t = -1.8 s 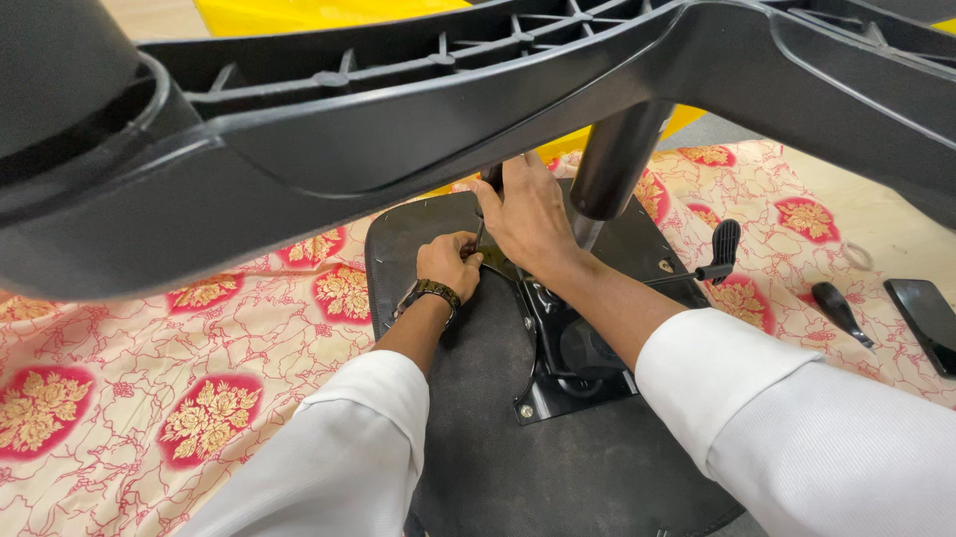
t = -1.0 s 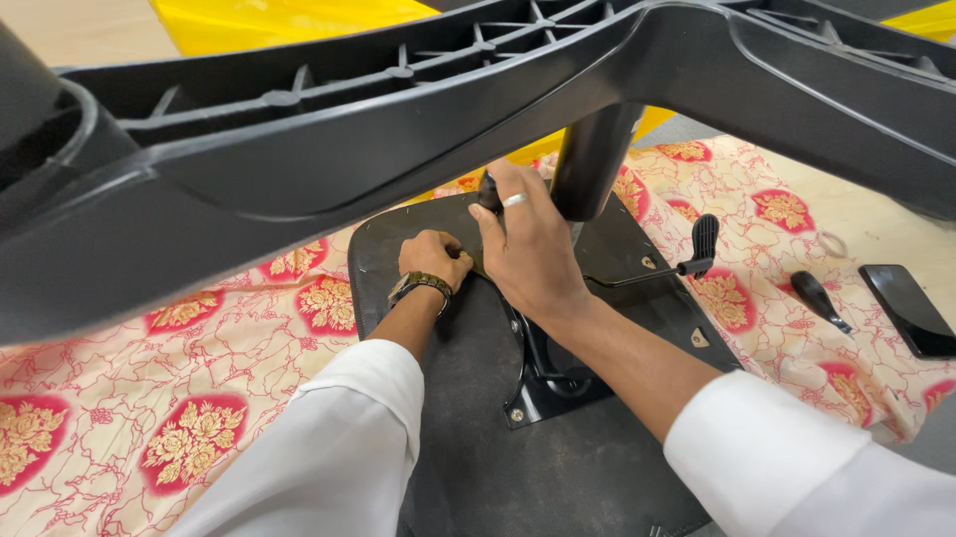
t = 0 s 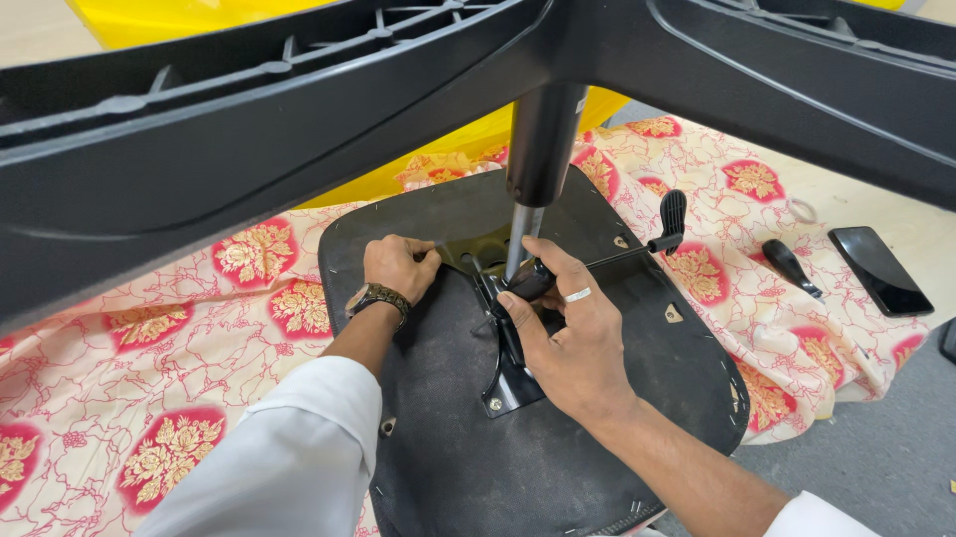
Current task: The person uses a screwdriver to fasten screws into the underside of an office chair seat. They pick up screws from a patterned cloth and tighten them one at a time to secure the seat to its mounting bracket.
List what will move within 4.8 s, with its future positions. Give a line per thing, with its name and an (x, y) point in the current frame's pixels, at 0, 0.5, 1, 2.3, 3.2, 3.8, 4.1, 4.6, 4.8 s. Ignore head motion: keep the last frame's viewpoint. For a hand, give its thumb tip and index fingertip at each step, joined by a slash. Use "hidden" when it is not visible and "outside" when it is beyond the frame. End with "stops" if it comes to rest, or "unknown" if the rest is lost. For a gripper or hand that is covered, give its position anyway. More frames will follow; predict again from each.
black-handled screwdriver: (524, 288) (525, 288) (528, 288) (438, 230) (421, 187) (423, 182) (421, 180) (428, 178) (431, 179)
right hand: (507, 299)/(530, 240) (508, 298)/(532, 238) (509, 297)/(533, 240) (429, 245)/(428, 186) (408, 186)/(426, 145) (409, 183)/(426, 145) (409, 183)/(424, 149) (412, 180)/(430, 142) (416, 177)/(432, 143)

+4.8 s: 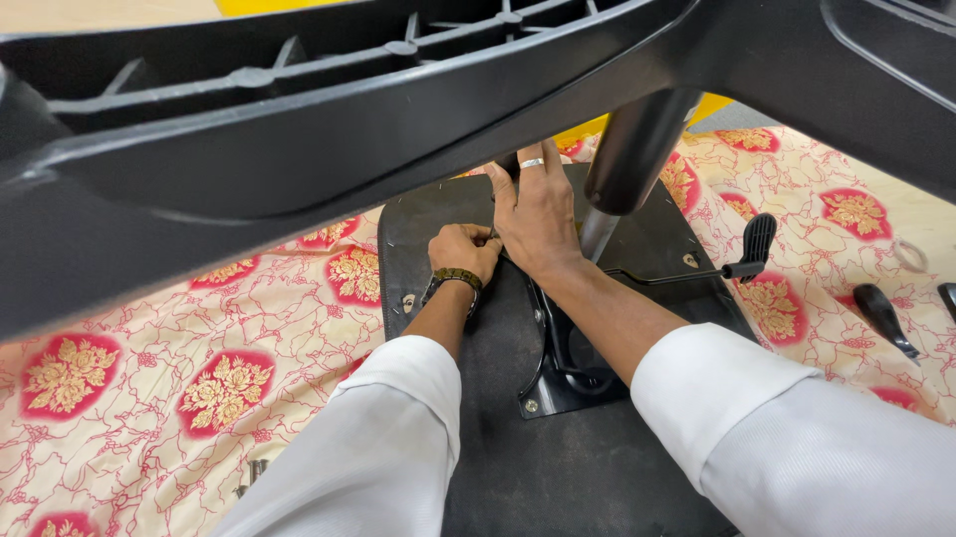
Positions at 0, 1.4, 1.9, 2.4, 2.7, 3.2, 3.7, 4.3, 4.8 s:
black-handled screwdriver: (506, 169) (496, 171) (491, 171) (493, 168) (496, 163) (492, 169) (487, 164) (487, 165) (495, 169)
right hand: (492, 165)/(513, 132) (483, 175)/(508, 132) (479, 179)/(504, 131) (486, 176)/(504, 113) (484, 172)/(507, 111) (473, 178)/(498, 124) (481, 178)/(497, 117) (483, 175)/(497, 121) (475, 178)/(506, 134)

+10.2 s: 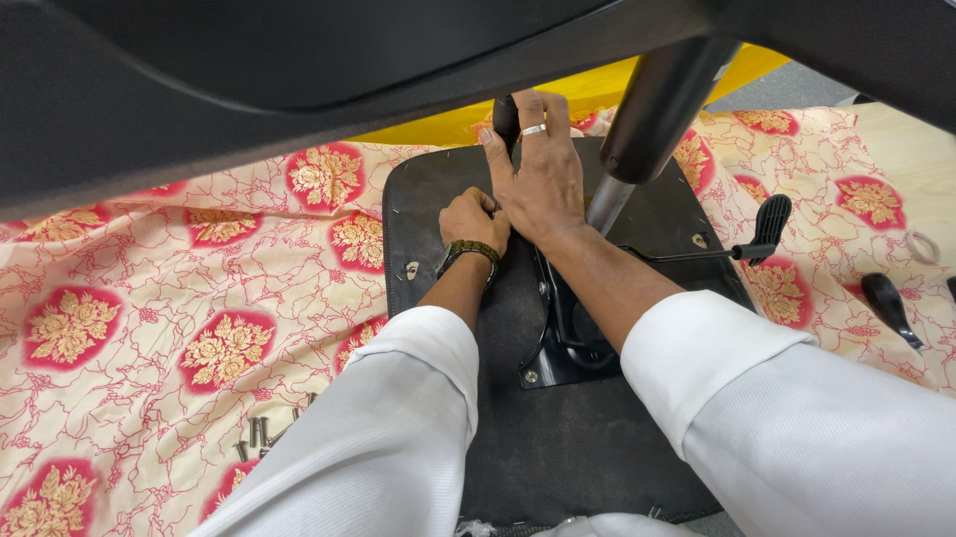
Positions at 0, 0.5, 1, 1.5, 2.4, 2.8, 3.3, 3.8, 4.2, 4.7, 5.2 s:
left hand: (498, 213)/(492, 211) (500, 214)/(492, 212) (500, 211)/(493, 210) (501, 213)/(493, 214) (502, 214)/(494, 213) (507, 220)/(496, 212) (511, 226)/(496, 209) stops
right hand: (487, 137)/(516, 98) (502, 131)/(522, 84) (489, 138)/(526, 90) (499, 135)/(524, 86) (504, 137)/(528, 87) (496, 142)/(525, 92) (508, 129)/(533, 84) (498, 134)/(530, 92) stops

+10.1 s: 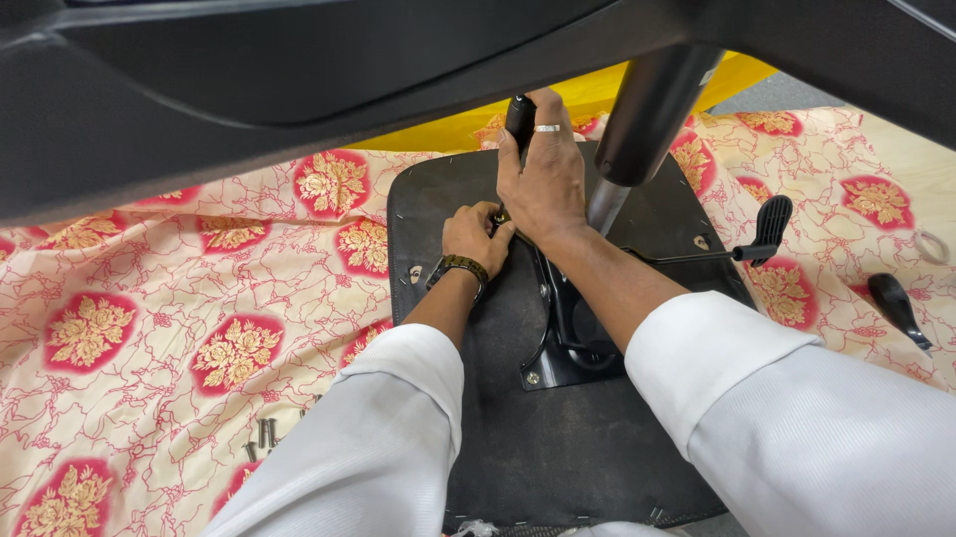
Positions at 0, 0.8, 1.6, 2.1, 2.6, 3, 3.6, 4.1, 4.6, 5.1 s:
black-handled screwdriver: (518, 130) (513, 134) (519, 137) (519, 136) (520, 140) (518, 142) (523, 142) stops
right hand: (504, 135)/(528, 98) (493, 132)/(524, 106) (503, 129)/(525, 112) (498, 131)/(528, 111) (500, 132)/(529, 110) (503, 139)/(528, 112) (510, 138)/(533, 115) (505, 140)/(538, 110) (506, 141)/(536, 116) (516, 135)/(549, 105)

